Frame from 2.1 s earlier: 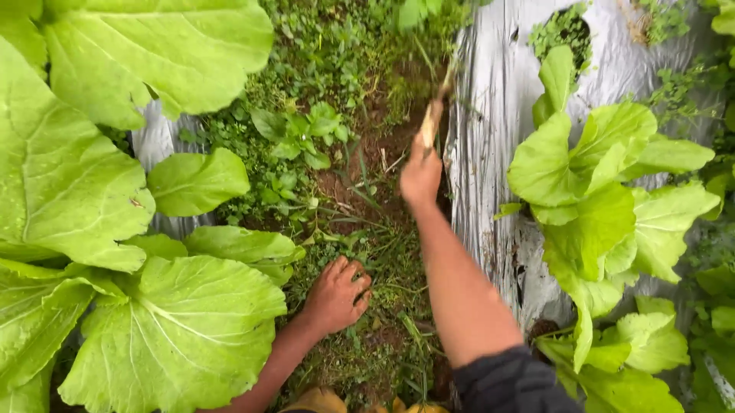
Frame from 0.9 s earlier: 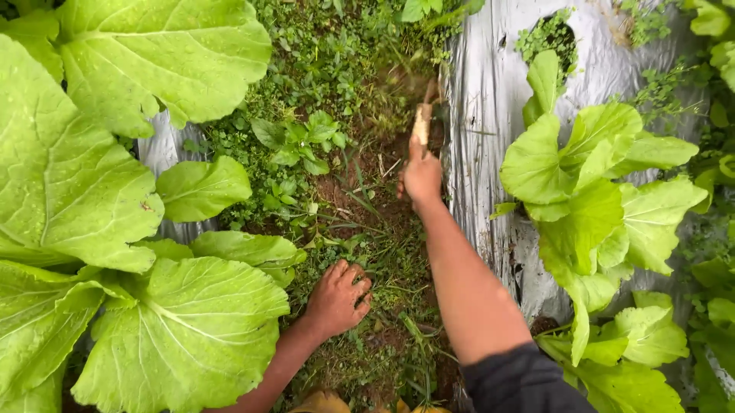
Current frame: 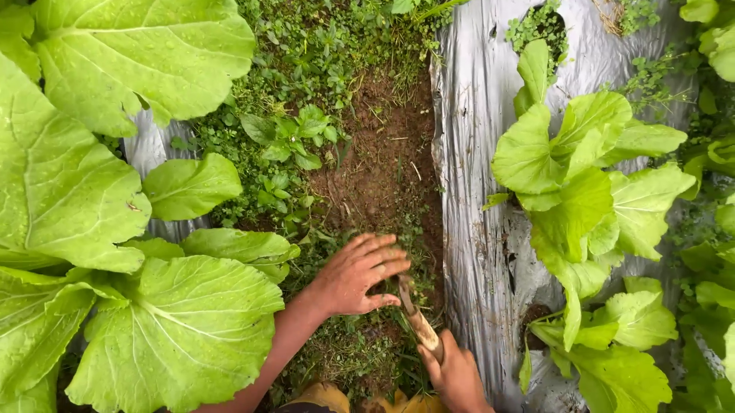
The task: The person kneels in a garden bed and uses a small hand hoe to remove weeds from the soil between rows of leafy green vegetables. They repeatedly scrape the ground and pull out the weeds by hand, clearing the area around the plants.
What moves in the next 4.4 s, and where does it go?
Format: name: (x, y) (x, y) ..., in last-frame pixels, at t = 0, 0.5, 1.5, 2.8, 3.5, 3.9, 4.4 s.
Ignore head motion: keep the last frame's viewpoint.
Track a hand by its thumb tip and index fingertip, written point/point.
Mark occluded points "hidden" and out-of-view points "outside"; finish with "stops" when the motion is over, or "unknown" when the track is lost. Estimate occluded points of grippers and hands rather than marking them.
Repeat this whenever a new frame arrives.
small hand hoe with wooden handle: (420, 325) (481, 329) (386, 130) (392, 190) (384, 187) (344, 163) (389, 166)
pile of uprooted weeds: (362, 321) (371, 313) (357, 304) stops
left hand: (396, 302)/(409, 261) (369, 296)/(381, 277) (370, 320)/(385, 300) (368, 319)/(382, 300) (367, 317)/(381, 301) stops
right hand: (420, 348)/(437, 355) (467, 342)/(464, 309) (384, 147)/(371, 178) (388, 215)/(390, 234) (388, 209)/(388, 234) (348, 181)/(347, 211) (388, 184)/(377, 210)

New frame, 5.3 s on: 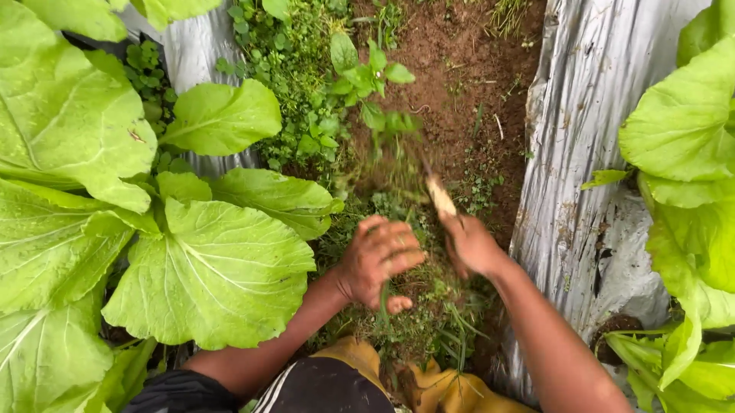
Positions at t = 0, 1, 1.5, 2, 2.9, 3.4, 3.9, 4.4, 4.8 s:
small hand hoe with wooden handle: (435, 189) (443, 97) (385, 153) (395, 153) (346, 130) (347, 105) (371, 103) (377, 121) (358, 172)
pile of uprooted weeds: (408, 281) (407, 293) (396, 297) stops
left hand: (409, 303)/(423, 258) (428, 300)/(422, 286) (424, 292)/(427, 289) (429, 313)/(432, 297) (427, 308)/(424, 308) (429, 306)/(426, 298) (420, 277)/(412, 290) (431, 307)/(432, 302) (429, 308)/(423, 305)
right hand: (445, 211)/(453, 263) (438, 134)/(427, 173) (388, 178)/(384, 195) (404, 179)/(401, 204) (348, 145)/(337, 174) (352, 132)/(336, 161) (369, 135)/(359, 171) (380, 150)/(376, 191) (374, 187)/(376, 224)

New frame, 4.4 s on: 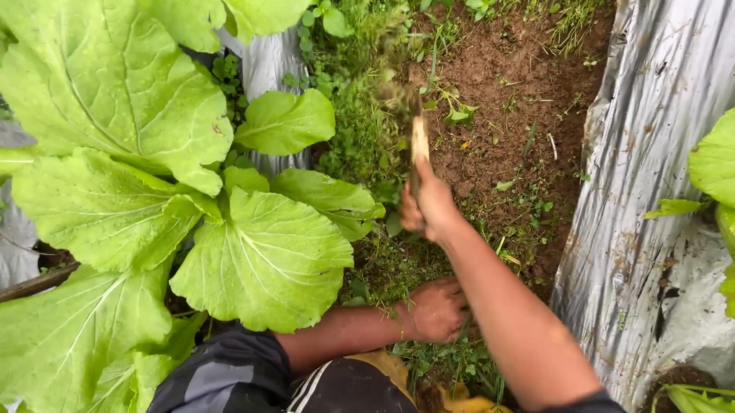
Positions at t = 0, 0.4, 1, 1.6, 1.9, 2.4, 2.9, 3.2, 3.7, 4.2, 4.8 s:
small hand hoe with wooden handle: (419, 132) (396, 180) (403, 152) (408, 163) (420, 145) (442, 274) (441, 137) (447, 227) (477, 197) (498, 100) (453, 158)
pile of uprooted weeds: (425, 301) (425, 301) (425, 301) (425, 301) (436, 308) (413, 303) (437, 301) (438, 297) (444, 294) (437, 308) (437, 308)
left hand: (460, 324)/(461, 319) (458, 325)/(452, 321) (460, 324)/(454, 318) (469, 320)/(465, 314) (462, 319)/(477, 301) (379, 191)/(368, 170) (427, 266)/(430, 249) (416, 252)/(421, 238) (407, 255)/(408, 234) (430, 289)/(445, 265) (429, 288)/(443, 264)
right hand: (420, 160)/(412, 199) (411, 195)/(410, 232) (408, 172)/(408, 215) (418, 187)/(414, 221) (423, 169)/(423, 206) (471, 312)/(475, 307) (448, 160)/(442, 197) (471, 243)/(473, 262) (489, 214)/(487, 251) (499, 133)/(474, 167) (462, 193)/(453, 212)

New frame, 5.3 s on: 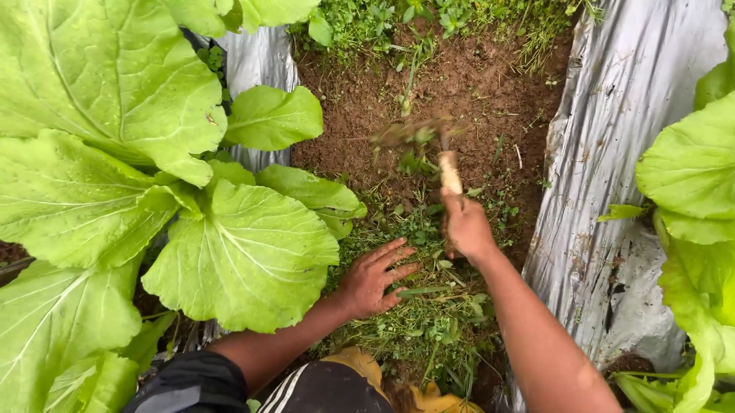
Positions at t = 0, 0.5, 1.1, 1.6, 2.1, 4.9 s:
small hand hoe with wooden handle: (448, 166) (472, 165) (476, 315) (509, 345) (553, 326) hidden
left hand: (405, 289)/(415, 266) (402, 294)/(413, 269) (440, 273)/(449, 242) (451, 272)/(457, 261) (429, 251)/(434, 210) (433, 250)/(444, 242)
right hand: (452, 198)/(443, 223) (467, 188)/(457, 222) (478, 339)/(494, 346) (505, 367)/(530, 378) (531, 358)/(528, 367) unknown

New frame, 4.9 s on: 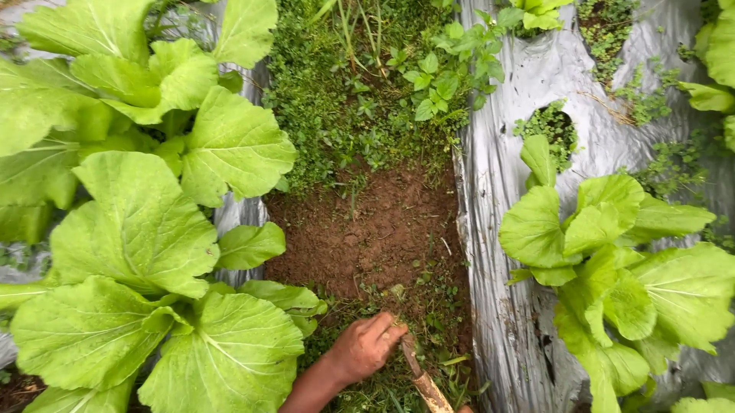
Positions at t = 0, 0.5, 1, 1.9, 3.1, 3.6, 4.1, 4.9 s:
small hand hoe with wooden handle: hidden hidden (462, 378) (375, 308) (396, 183) (394, 197) (373, 195) (326, 168)
left hand: (397, 333)/(404, 324) (403, 345)/(401, 322) (357, 305)/(358, 297) (388, 357)/(397, 347) (360, 273)/(348, 230) (364, 357)/(368, 337) (366, 359)/(367, 324) (365, 362)/(364, 334)

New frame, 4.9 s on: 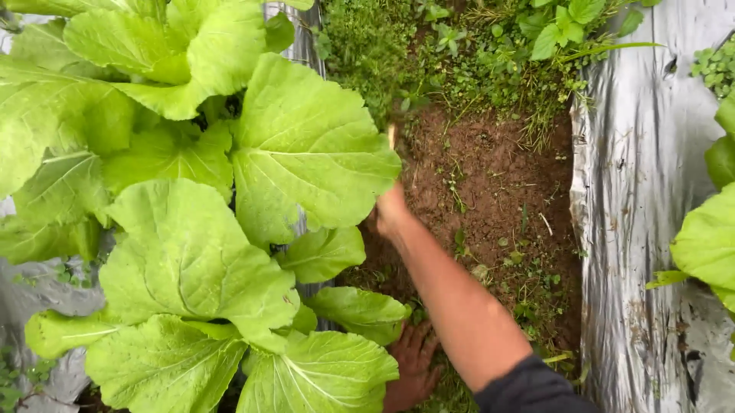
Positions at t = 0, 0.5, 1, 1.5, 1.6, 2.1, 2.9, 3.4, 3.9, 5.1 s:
small hand hoe with wooden handle: (393, 138) (422, 140) (427, 163) (426, 207) (442, 154) (439, 206) (391, 189) (391, 184) (498, 359) (446, 173)
left hand: (443, 362)/(440, 329) (444, 363)/(445, 324) (442, 365)/(445, 326) (444, 364)/(445, 326) (443, 364)/(446, 326) (442, 363)/(443, 325) (442, 364)/(443, 331) (441, 363)/(443, 328) (449, 335)/(438, 303) (440, 343)/(435, 323)
right hand: (397, 164)/(378, 193) (416, 165)/(397, 185) (426, 197)/(412, 215) (431, 231)/(420, 244) (432, 190)/(416, 203) (442, 238)/(433, 249) (394, 207)/(381, 234) (398, 207)/(388, 237) (522, 386)/(535, 375) (442, 199)/(429, 226)

